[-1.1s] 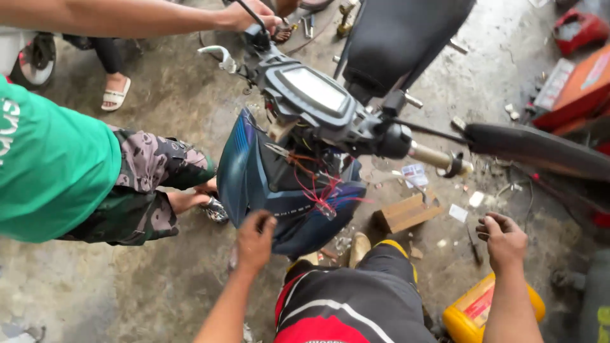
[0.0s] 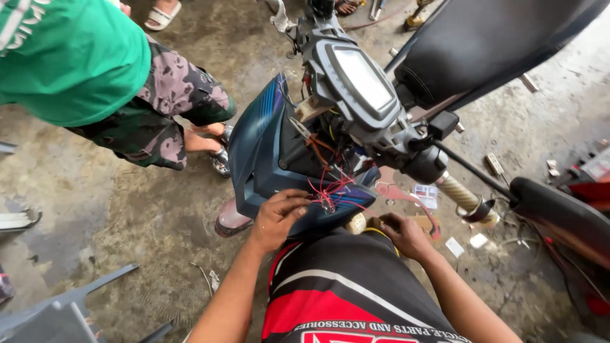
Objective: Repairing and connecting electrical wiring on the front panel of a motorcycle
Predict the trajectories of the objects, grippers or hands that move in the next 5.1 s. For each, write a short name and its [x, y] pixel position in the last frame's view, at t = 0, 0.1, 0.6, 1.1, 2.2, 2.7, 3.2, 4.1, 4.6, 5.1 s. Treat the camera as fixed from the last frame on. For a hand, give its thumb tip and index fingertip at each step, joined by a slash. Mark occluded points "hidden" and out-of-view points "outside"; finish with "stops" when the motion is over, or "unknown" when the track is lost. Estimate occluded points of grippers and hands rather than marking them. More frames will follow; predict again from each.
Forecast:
left hand: [305, 208]/[310, 201] [298, 206]/[304, 199] [291, 203]/[298, 199] [286, 194]/[287, 186] unknown
right hand: [379, 227]/[379, 218] [374, 232]/[373, 222] [362, 257]/[363, 244] [504, 207]/[521, 188] [355, 113]/[349, 100] [387, 146]/[386, 134] [427, 154]/[433, 146] [385, 221]/[383, 215] [376, 210]/[371, 192] [381, 207]/[376, 202]

